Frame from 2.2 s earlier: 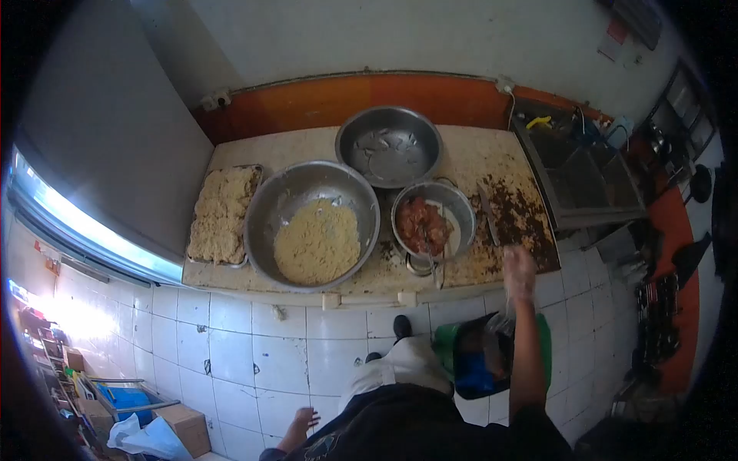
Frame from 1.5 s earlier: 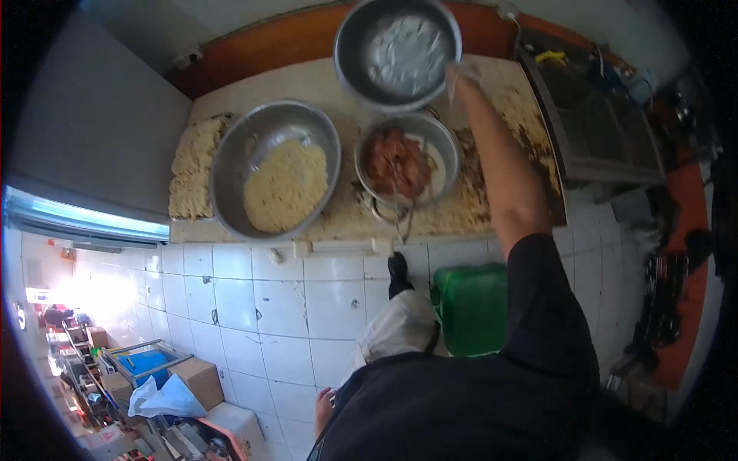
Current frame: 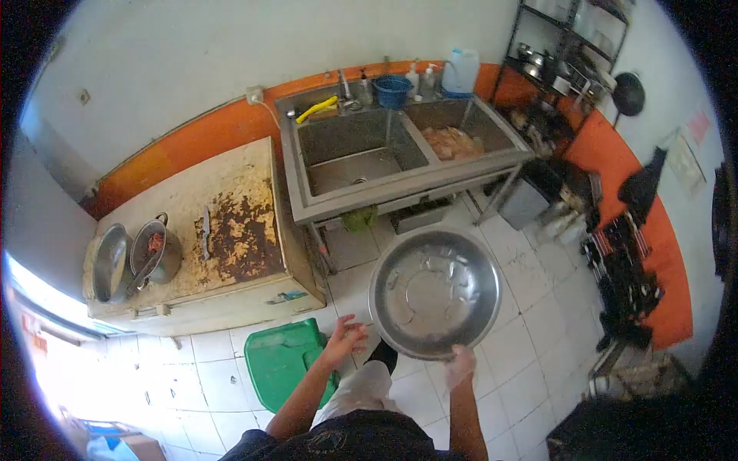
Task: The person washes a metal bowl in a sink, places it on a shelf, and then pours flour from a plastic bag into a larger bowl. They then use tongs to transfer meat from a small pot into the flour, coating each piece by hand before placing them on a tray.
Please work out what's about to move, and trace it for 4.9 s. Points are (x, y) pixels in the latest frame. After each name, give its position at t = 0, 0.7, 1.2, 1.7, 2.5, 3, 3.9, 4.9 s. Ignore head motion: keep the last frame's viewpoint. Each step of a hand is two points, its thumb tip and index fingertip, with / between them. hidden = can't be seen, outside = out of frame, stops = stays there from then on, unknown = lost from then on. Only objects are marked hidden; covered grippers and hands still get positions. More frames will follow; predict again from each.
empty steel bowl: (435, 293) (385, 125) (368, 127) (361, 121) (364, 138) (366, 146) (386, 133) (362, 123)
yellow-green sponge: hidden (393, 94) (393, 94) (393, 94) (393, 94) (393, 94) (399, 93) (395, 152)
left hand: (361, 330)/(354, 318) (336, 114)/(337, 114) (352, 98)/(352, 95) (356, 113)/(358, 106) (353, 132)/(355, 132) (355, 136)/(358, 137) (396, 91)/(397, 91) (386, 145)/(382, 143)
right hand: (454, 351)/(455, 345) (420, 168)/(420, 168) (404, 152)/(406, 156) (391, 147)/(393, 152) (395, 165)/(397, 170) (397, 173)/(397, 174) (407, 143)/(413, 155) (390, 149)/(391, 153)

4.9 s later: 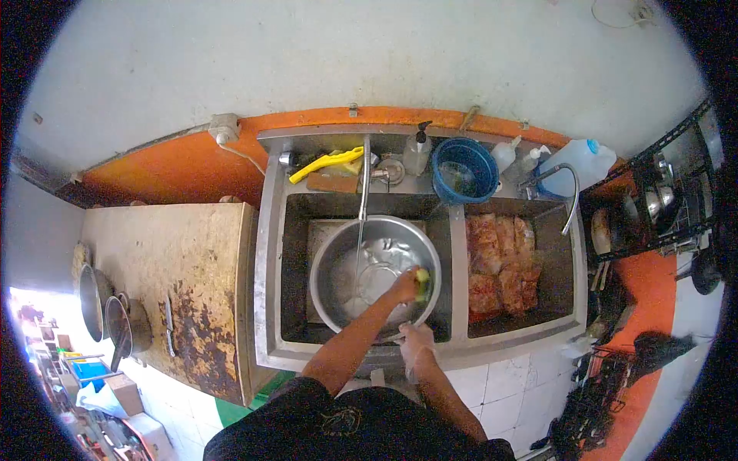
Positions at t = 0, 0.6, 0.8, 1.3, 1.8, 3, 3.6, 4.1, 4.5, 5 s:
empty steel bowl: (375, 277) (383, 270) (372, 282) (410, 265) (417, 255) (389, 270) (394, 280) (402, 295) (397, 288) (378, 289)
yellow-green sponge: (421, 282) (402, 303) (379, 255) (416, 292) (436, 282) (425, 297) (374, 256) (461, 174) stops
left hand: (411, 270)/(409, 260) (400, 303)/(404, 296) (376, 256)/(374, 245) (412, 298)/(422, 282) (435, 289)/(441, 275) (426, 295)/(436, 282) (376, 255)/(382, 254) (368, 243)/(372, 243) (367, 260)/(373, 264) (324, 289)/(317, 278)
right hand: (402, 329)/(402, 330) (407, 322)/(406, 324) (394, 341)/(399, 338) (424, 322)/(427, 322) (428, 313)/(437, 309) (410, 323)/(420, 320) (418, 328)/(425, 327) (421, 342)/(430, 338) (423, 334)/(425, 332) (419, 333)/(419, 327)

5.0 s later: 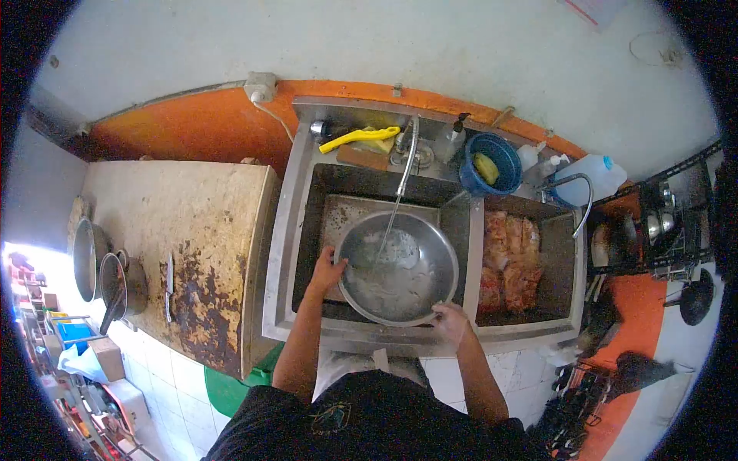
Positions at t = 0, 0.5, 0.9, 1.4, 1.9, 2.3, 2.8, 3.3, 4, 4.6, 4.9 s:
empty steel bowl: (398, 267) (378, 247) (394, 240) (377, 250) (382, 255) (398, 293) (355, 287) (420, 252) (390, 249) (382, 236) (365, 246)
left hand: (344, 262)/(337, 251) (367, 243)/(368, 222) (400, 277)/(411, 274) (351, 232)/(353, 218) (323, 258)/(324, 258) (341, 280)/(343, 279) (306, 243)/(301, 244) (363, 260)/(360, 254) (335, 248)/(331, 241) (330, 248)/(323, 238) (317, 259)/(310, 248)
right hand: (431, 316)/(432, 310) (435, 294)/(434, 293) (460, 313)/(459, 308) (467, 314)/(463, 312) (458, 286)/(452, 290) (461, 292)/(460, 295) (420, 318)/(419, 312) (469, 281)/(478, 263) (431, 287)/(430, 288) (419, 266)/(424, 263) (404, 272)/(404, 273)

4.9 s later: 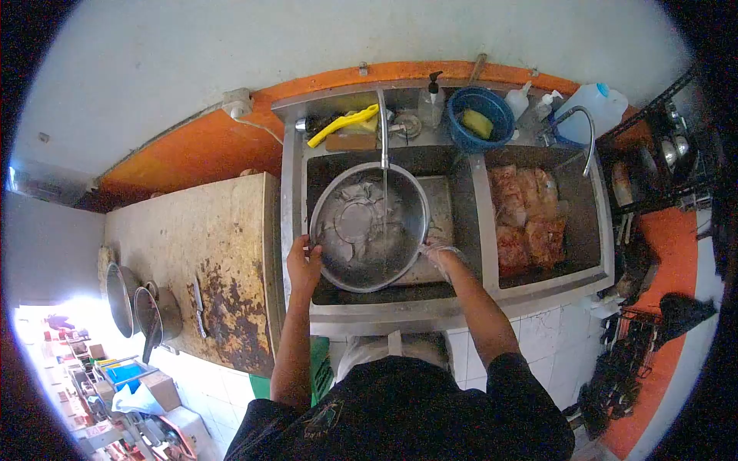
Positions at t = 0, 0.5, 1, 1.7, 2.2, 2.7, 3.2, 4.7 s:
empty steel bowl: (369, 227) (361, 225) (372, 241) (457, 226) (466, 234) (490, 264) (527, 315) (694, 285)
left hand: (319, 248)/(310, 239) (311, 247)/(300, 238) (317, 254)/(309, 247) (435, 259)/(429, 253) (455, 263)/(453, 254) (395, 224)/(396, 224) (408, 127)/(411, 132) (675, 307)/(678, 308)
right hand: (417, 246)/(419, 247) (409, 243)/(413, 242) (431, 255)/(432, 258) (433, 250)/(444, 251) (407, 287)/(423, 291) (552, 296)/(557, 301) (569, 358)/(575, 359) (675, 326)/(678, 318)

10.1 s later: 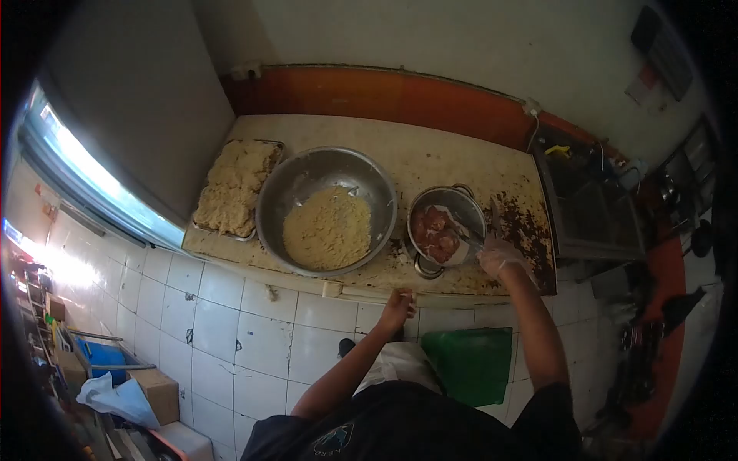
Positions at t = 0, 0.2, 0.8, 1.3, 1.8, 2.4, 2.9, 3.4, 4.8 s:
metal tongs: (464, 230) (459, 219) (460, 199) (477, 205) (465, 209) (467, 200) (445, 199) (457, 239) (461, 242)
left hand: (413, 296)/(414, 295) (419, 264)/(428, 268) (402, 247)/(411, 247) (402, 238)/(410, 244) stops
right hand: (484, 255)/(492, 242) (486, 247)/(489, 241) (492, 216)/(496, 216) (500, 204)/(505, 209) (504, 210)/(506, 206) (497, 215)/(500, 213) (474, 208)/(479, 210) (478, 240)/(494, 245) (480, 244)/(490, 249)

